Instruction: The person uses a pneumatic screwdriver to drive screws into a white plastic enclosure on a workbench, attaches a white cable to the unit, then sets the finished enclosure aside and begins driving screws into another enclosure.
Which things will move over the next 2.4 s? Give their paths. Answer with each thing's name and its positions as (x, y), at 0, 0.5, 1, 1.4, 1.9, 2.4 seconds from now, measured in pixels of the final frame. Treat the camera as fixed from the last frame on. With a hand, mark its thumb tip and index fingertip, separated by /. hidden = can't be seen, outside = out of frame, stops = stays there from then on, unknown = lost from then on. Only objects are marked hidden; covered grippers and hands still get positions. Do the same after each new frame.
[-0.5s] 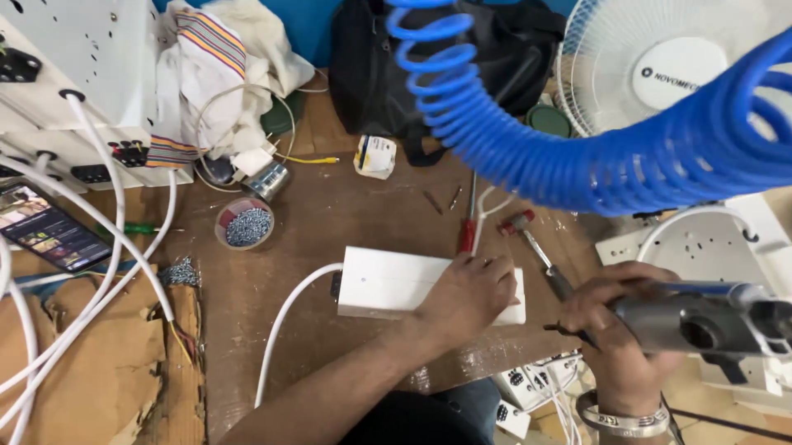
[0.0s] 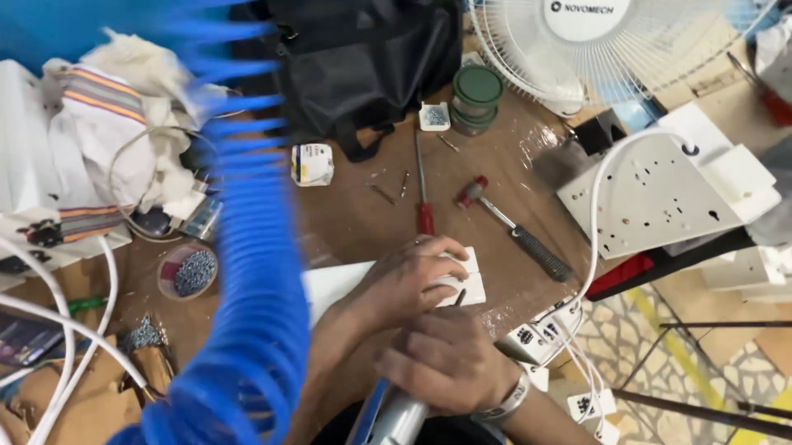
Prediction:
silver and blue pneumatic screwdriver: (402, 405) (401, 375) (413, 370) (412, 362) (388, 364) (397, 364)
left hand: (453, 292)/(461, 279) (447, 294)/(460, 281) (442, 294)/(453, 282) (437, 321)/(451, 294) (433, 318)/(453, 286) (445, 298)/(454, 283)
right hand: (391, 376)/(381, 350) (394, 350)/(386, 327) (396, 347)/(393, 323) (387, 335)/(400, 307) (383, 342)/(384, 313) (382, 348)/(383, 322)

